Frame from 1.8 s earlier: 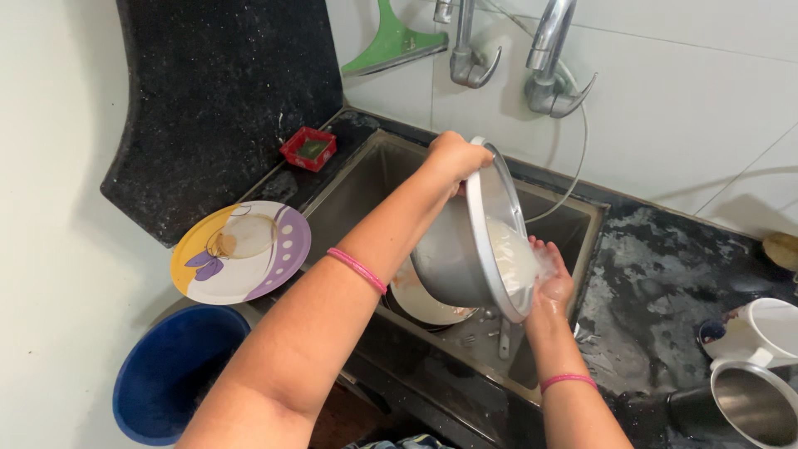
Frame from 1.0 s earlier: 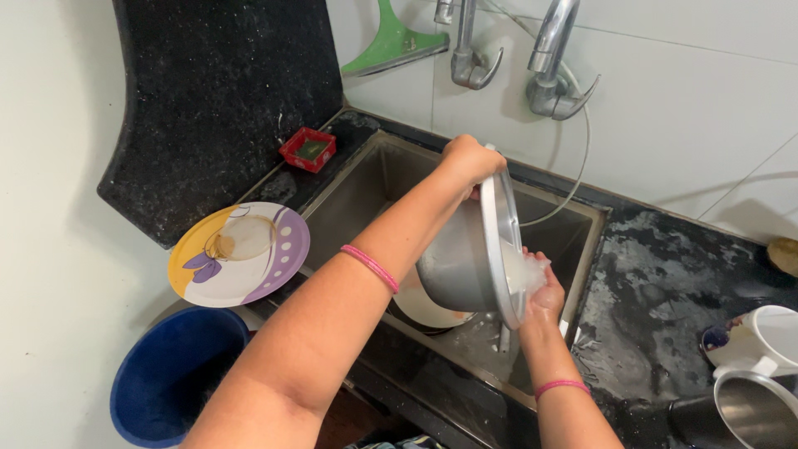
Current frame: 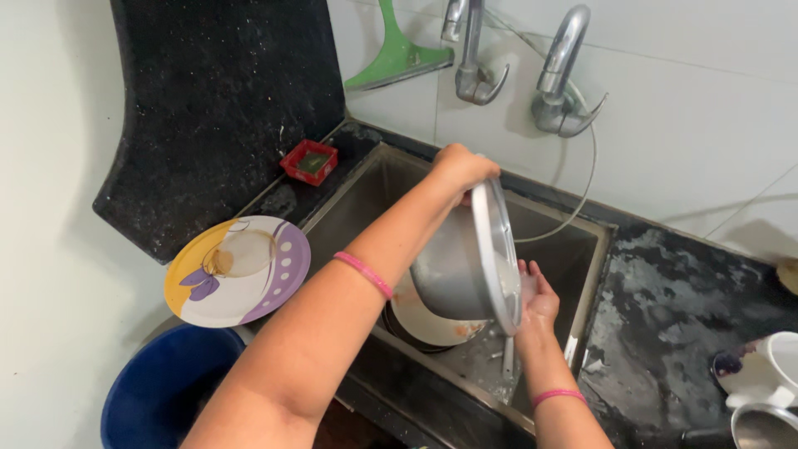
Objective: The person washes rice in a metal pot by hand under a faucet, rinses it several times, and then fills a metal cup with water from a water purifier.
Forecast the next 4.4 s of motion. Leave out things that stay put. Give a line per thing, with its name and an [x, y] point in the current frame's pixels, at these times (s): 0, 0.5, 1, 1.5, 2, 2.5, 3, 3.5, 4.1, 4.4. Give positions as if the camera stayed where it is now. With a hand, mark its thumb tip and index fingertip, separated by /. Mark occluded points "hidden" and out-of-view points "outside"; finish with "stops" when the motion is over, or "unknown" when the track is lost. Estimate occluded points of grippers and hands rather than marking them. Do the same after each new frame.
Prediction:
metal pot with rice: [471, 256] [444, 222] [430, 163] [433, 152] [433, 166] [422, 167] [413, 174] [425, 201] [426, 198] [430, 195]
chrome faucet lever handle: [491, 90] [491, 90] [491, 90] [470, 80] stops
left hand: [494, 172]/[482, 173] [381, 191]/[380, 192] [370, 154]/[368, 148] [373, 142]/[368, 138] [373, 131]/[365, 134] [365, 131]/[354, 134] [354, 135]/[346, 144] [357, 187]/[360, 187] [367, 186]/[366, 187] [369, 185]/[369, 182]
right hand: [538, 271]/[532, 265] [523, 164]/[509, 162] [523, 80]/[512, 85] [513, 111]/[506, 109] [491, 134]/[491, 149] [474, 145]/[473, 157] [470, 158]/[471, 170] [471, 156]/[487, 172] [485, 172]/[482, 179] [493, 162]/[491, 166]

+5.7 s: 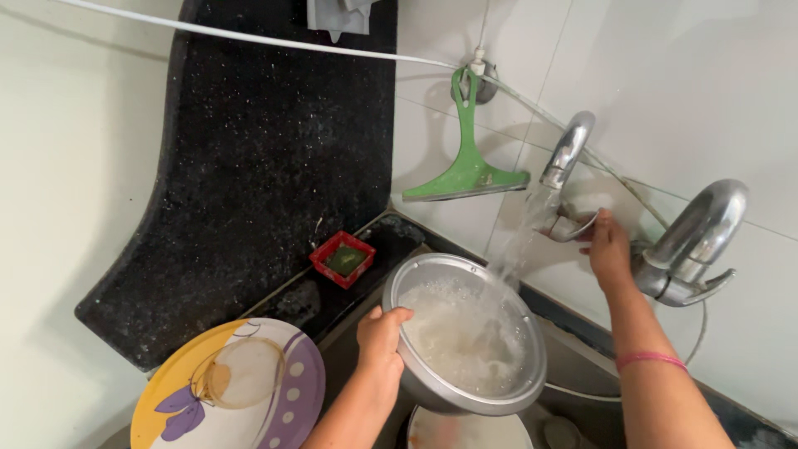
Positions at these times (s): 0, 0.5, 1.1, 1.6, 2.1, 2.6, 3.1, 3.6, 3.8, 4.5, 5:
metal pot with rice: [464, 334] [461, 377] [439, 430] [435, 440] [442, 442] [439, 437] [439, 428] stops
chrome faucet lever handle: [574, 228] [557, 230] stops
left hand: [407, 310]/[407, 301] [411, 348]/[399, 352] [363, 421]/[358, 421] [377, 366]/[358, 365] [362, 373]/[356, 368] [359, 370]/[352, 364] [358, 357]/[349, 359] [362, 346]/[349, 353] [362, 346]/[347, 354] [361, 351]/[346, 357] [363, 353]/[346, 360]
right hand: [604, 213]/[583, 222] [507, 307]/[516, 321] [502, 387]/[516, 392] [510, 396]/[522, 399] [421, 423]/[427, 395] outside [383, 436]/[363, 411] [469, 438]/[461, 422] outside [422, 394]/[422, 359] outside/[390, 423]

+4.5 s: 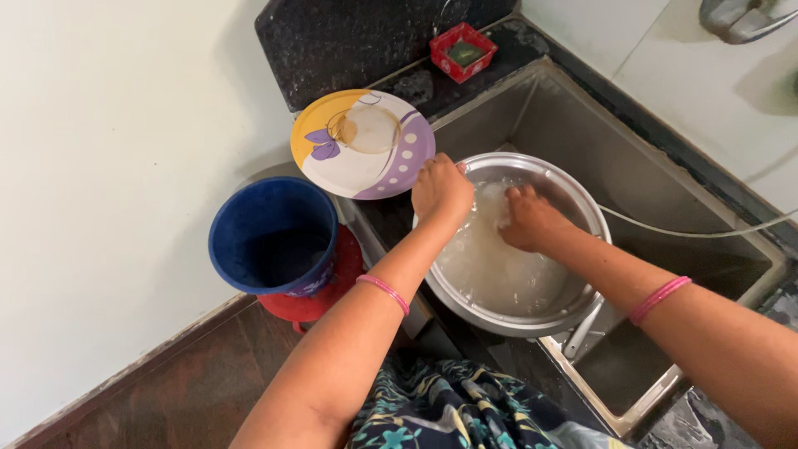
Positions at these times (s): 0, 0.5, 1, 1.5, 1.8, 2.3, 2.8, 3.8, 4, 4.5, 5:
left hand: [462, 165]/[445, 168] [462, 167]/[443, 171] [464, 169]/[448, 172] [470, 168]/[451, 179] stops
right hand: [499, 222]/[508, 197] [460, 265]/[457, 246] [445, 264]/[451, 259] [505, 246]/[507, 243] [503, 301]/[509, 298] [468, 219]/[469, 219] [505, 246]/[521, 221] [461, 256]/[459, 247] [491, 232]/[483, 220] [464, 284]/[464, 271] [487, 221]/[503, 229]

